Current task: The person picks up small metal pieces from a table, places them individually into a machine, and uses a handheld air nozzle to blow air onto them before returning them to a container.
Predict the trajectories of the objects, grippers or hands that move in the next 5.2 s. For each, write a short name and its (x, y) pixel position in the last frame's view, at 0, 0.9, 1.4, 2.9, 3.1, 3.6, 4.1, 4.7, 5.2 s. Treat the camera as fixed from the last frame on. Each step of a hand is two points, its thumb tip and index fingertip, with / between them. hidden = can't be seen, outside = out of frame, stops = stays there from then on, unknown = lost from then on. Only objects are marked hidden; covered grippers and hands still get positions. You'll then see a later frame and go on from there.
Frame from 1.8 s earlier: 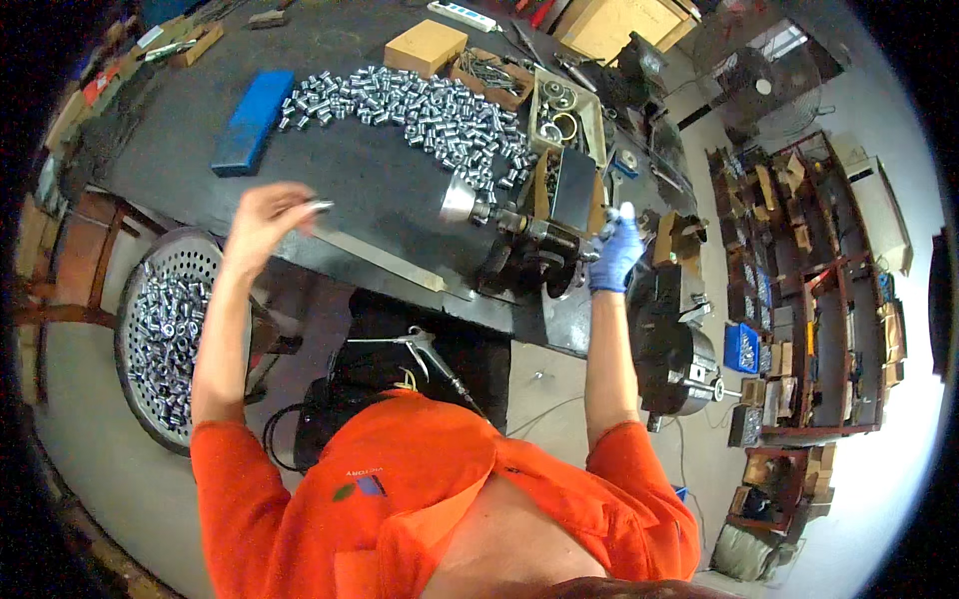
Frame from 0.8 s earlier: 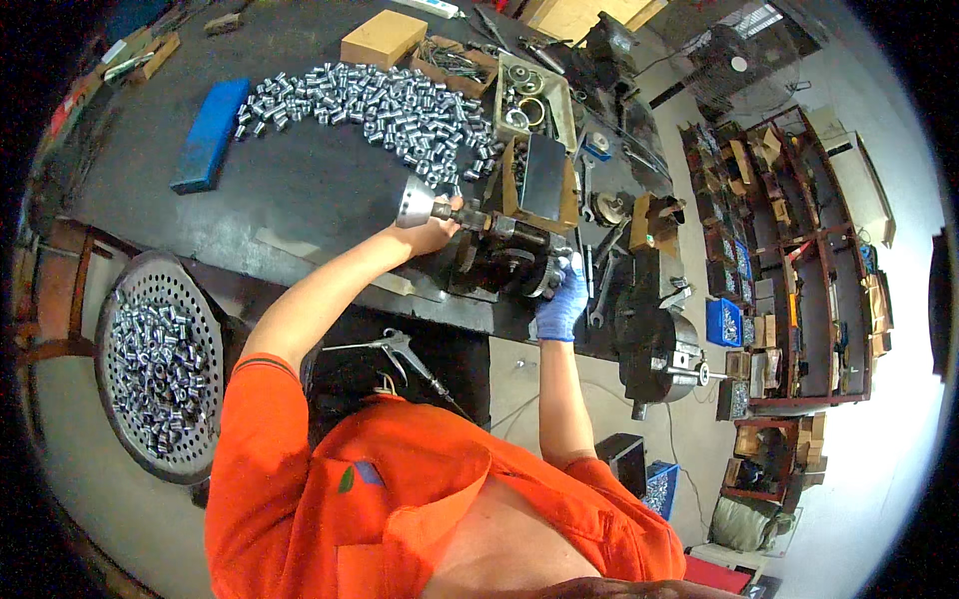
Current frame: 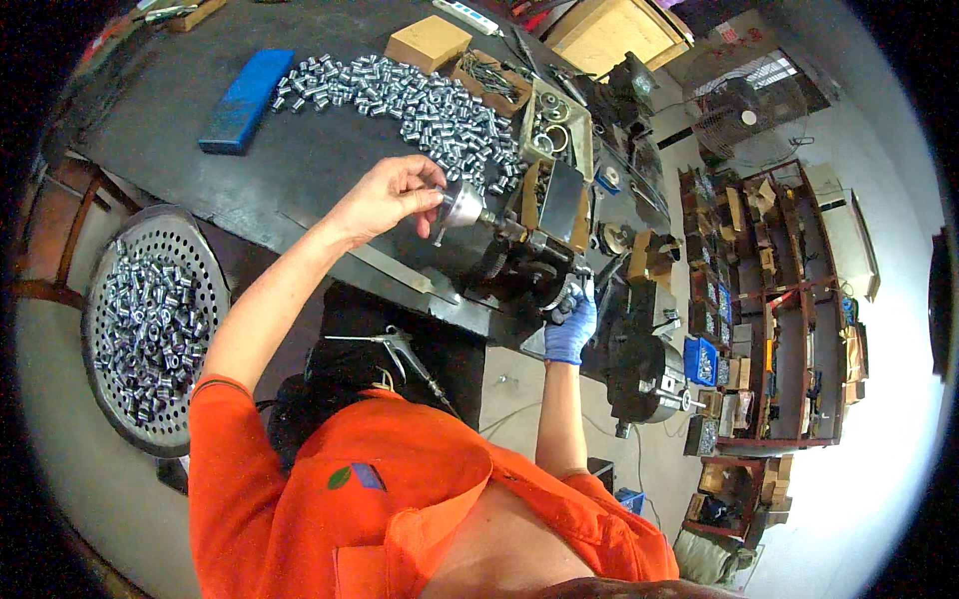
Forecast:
machine hand crank: (566, 299) (581, 315) (591, 250) (574, 320) (564, 277) (574, 325) (560, 286) (561, 297) (562, 297)
small silver metal sleeve: (445, 198) (449, 199) (448, 199) (438, 199) (439, 198) (146, 292) hidden hidden hidden
small silver metal sleeve: hidden hidden hidden hidden hidden hidden hidden (425, 208) (445, 198)
left hand: (441, 196)/(444, 191) (444, 198)/(444, 193) (442, 202)/(445, 193) (436, 190)/(435, 197) (435, 185)/(434, 190) (152, 285)/(147, 280) (463, 200)/(448, 201) (422, 210)/(429, 199) (438, 199)/(445, 191)
right hand: (592, 286)/(576, 289) (613, 295)/(590, 298) (622, 228)/(601, 231) (619, 300)/(596, 295) (585, 254)/(572, 253) (624, 308)/(599, 300) (582, 269)/(573, 270) (589, 286)/(571, 277) (592, 282)/(575, 282)

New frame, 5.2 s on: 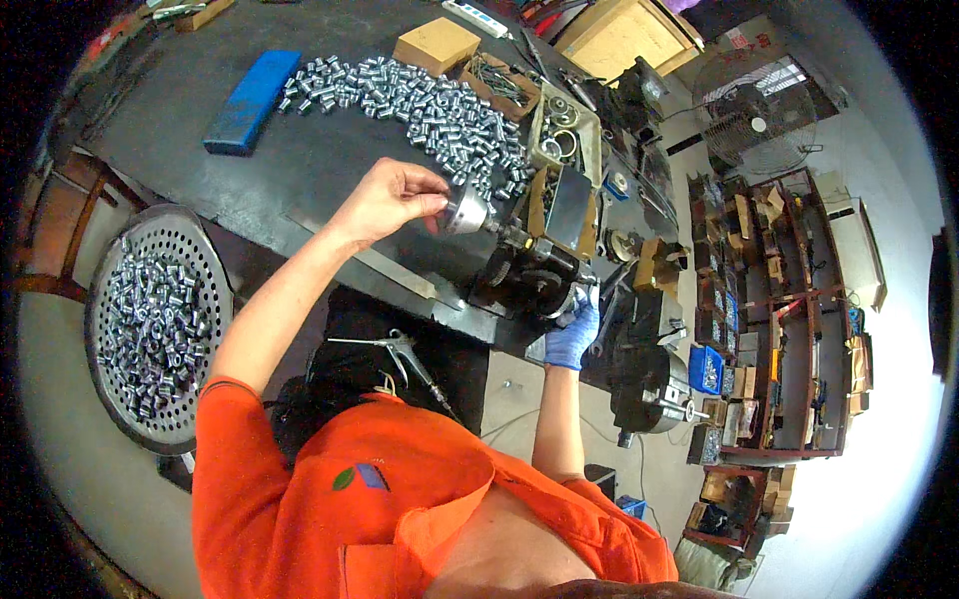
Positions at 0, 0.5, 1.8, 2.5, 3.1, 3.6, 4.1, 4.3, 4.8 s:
machine hand crank: (568, 304) (601, 285) (583, 330) (577, 334) (562, 303) (567, 304) (589, 328) (607, 282) (566, 298)
small silver metal sleeve: (450, 204) (446, 207) (442, 208) (155, 279) hidden hidden hidden hidden hidden
left hand: (443, 205)/(450, 196) (438, 212)/(448, 198) (440, 194)/(436, 212) (165, 282)/(157, 283) (466, 202)/(463, 188) (440, 203)/(442, 198) stops
right hand: (598, 290)/(582, 290) (662, 259)/(631, 254) (637, 315)/(608, 308) (627, 320)/(604, 312) (589, 286)/(573, 287) (588, 287)/(584, 283) (637, 306)/(610, 304) (657, 249)/(630, 248) (585, 276)/(572, 273)

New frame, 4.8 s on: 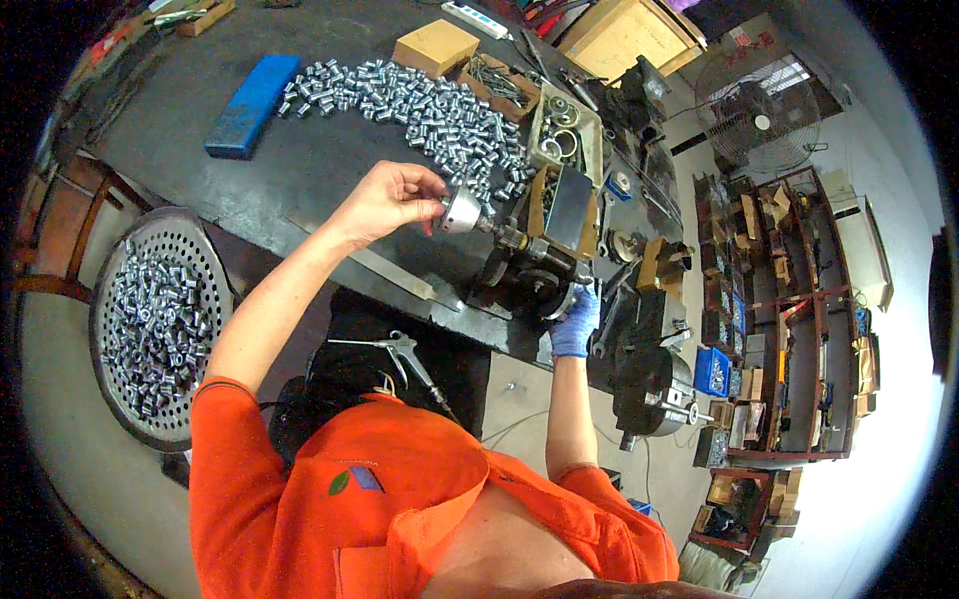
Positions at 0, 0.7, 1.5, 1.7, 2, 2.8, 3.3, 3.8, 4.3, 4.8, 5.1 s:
machine hand crank: (568, 298) (580, 334) (552, 292) (556, 302) (550, 302) (547, 308) (552, 315) stops
handful of silver metal sleeves: hidden hidden hidden hidden hidden (527, 168) (518, 164) (502, 161) (494, 161) (456, 182) (426, 195)
left hand: (441, 205)/(446, 197) (433, 192)/(433, 199) (191, 272)/(187, 240) (378, 235)/(406, 184) (640, 399)/(730, 354) (392, 171)/(390, 163) (510, 224)/(532, 192) (516, 189)/(530, 174) (518, 187)/(525, 172) (493, 196)/(498, 189) (477, 206)/(478, 196)
right hand: (587, 276)/(575, 273) (626, 315)/(600, 311) (580, 277)/(565, 283) (588, 281)/(573, 286) (585, 285)/(568, 289) (583, 293)/(564, 293) (588, 299)/(565, 296) stops

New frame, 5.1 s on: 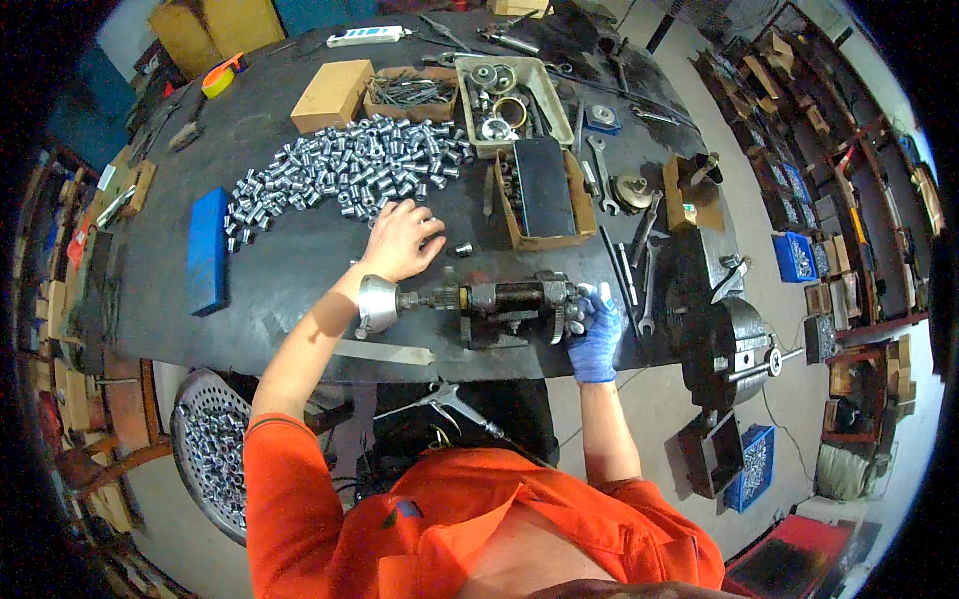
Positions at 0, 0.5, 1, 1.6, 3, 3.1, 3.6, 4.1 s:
small silver metal sleeve: hidden hidden (324, 236) (324, 236) (276, 246) (285, 254) (308, 272) (351, 286)
handful of silver metal sleeves: (412, 232) (416, 265) stops
handful of silver metal sleeves: (445, 147) (439, 137) (446, 141) (442, 182) (374, 238) (374, 238) (374, 238) hidden
left hand: (442, 239)/(439, 227) (470, 157)/(461, 124) (476, 159)/(464, 137) (461, 197)/(459, 177) (285, 247)/(281, 244) (287, 254)/(282, 253) (307, 281)/(303, 267) (336, 304)/(342, 297)

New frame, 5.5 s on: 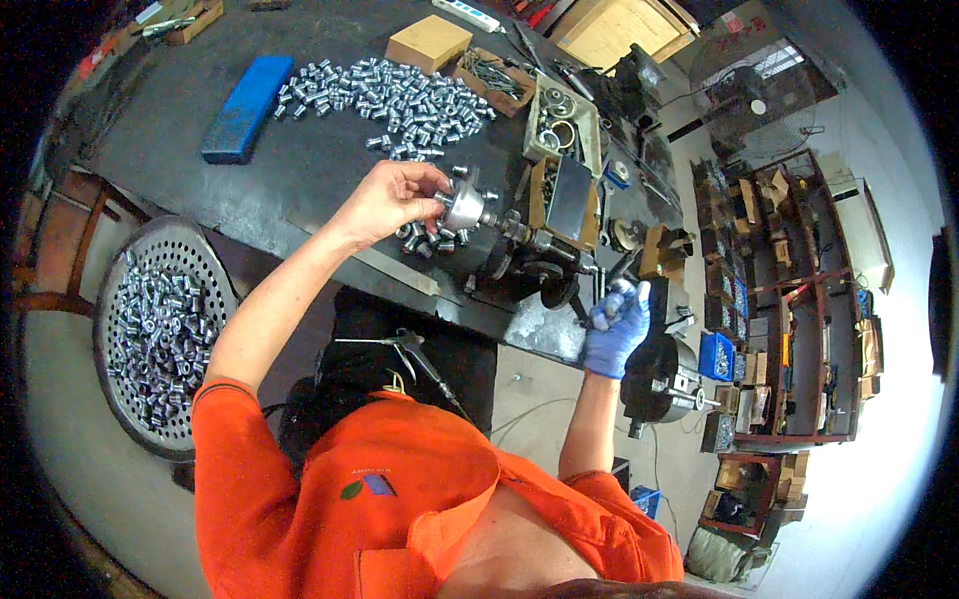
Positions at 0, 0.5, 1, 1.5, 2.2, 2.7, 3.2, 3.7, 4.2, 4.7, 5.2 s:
machine hand crank: (599, 311) (585, 259) (573, 306) (609, 269) (604, 251) (568, 301) (566, 298) (572, 301) (572, 306) (608, 287) (571, 266)
small silver metal sleeve: (445, 201) (444, 197) (444, 200) (434, 198) (254, 219) hidden hidden hidden hidden hidden hidden
small silver metal sleeve: (470, 283) (470, 283) (470, 283) (470, 283) (470, 283) (470, 283) (475, 282) (417, 212) (443, 199) stops
left hand: (441, 208)/(451, 194) (439, 204)/(445, 190) (439, 204)/(446, 192) (432, 196)/(436, 193) (249, 214)/(249, 208) (339, 284)/(336, 268) (464, 290)/(463, 271) (408, 221)/(412, 204) (438, 205)/(449, 193) (423, 206)/(429, 188) (417, 204)/(424, 184)
right hand: (651, 285)/(620, 282) (609, 238)/(593, 238) (599, 283)/(585, 282) (662, 248)/(638, 243) (645, 230)/(626, 229) (600, 285)/(581, 283) (595, 284)/(577, 284) (599, 285)/(582, 281) (607, 289)/(588, 286) (653, 266)/(633, 258) (593, 250)/(580, 254)

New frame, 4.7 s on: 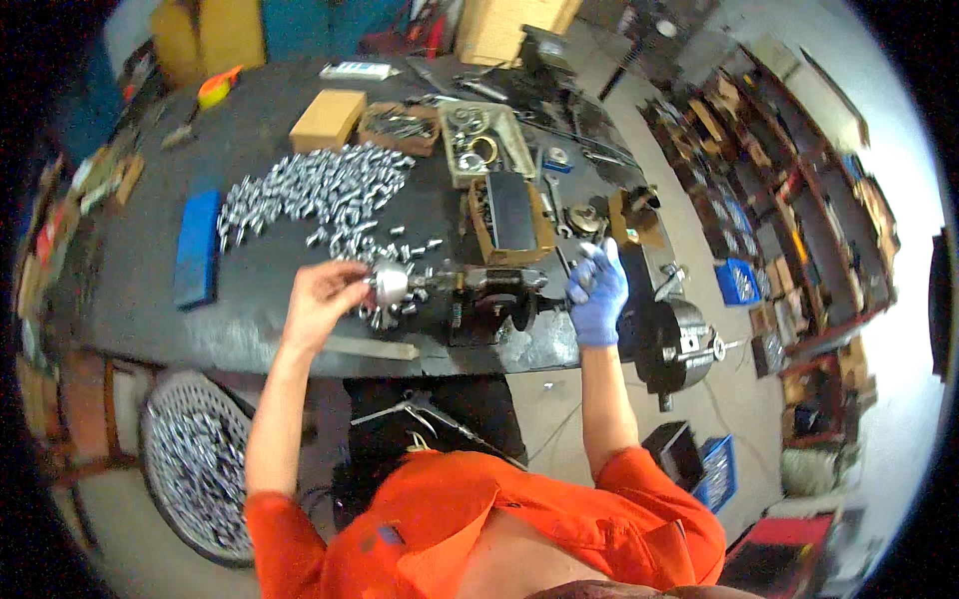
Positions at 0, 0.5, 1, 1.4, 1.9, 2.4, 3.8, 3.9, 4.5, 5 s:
machine hand crank: (574, 285) (537, 274) (530, 273) (569, 287) (546, 259) (559, 329) (569, 318) (569, 317) (568, 260) (553, 307)
small silver metal sleeve: (370, 282) (363, 279) (363, 280) (359, 279) (330, 292) hidden hidden hidden hidden hidden
left hand: (364, 288)/(364, 269) (360, 287)/(360, 266) (361, 283)/(362, 272) (356, 276)/(361, 275) (314, 292)/(316, 285) (234, 385)/(225, 375) (376, 274)/(385, 272) (376, 274)/(385, 274) (379, 281)/(382, 264) (378, 283)/(382, 264)
right hand: (611, 244)/(587, 246) (552, 250)/(542, 259) (542, 250)/(533, 260) (603, 252)/(580, 255) (560, 227)/(555, 234) (586, 290)/(566, 295) (601, 281)/(576, 288) (599, 280)/(575, 287) (608, 208)/(578, 217) (575, 274)/(561, 279)

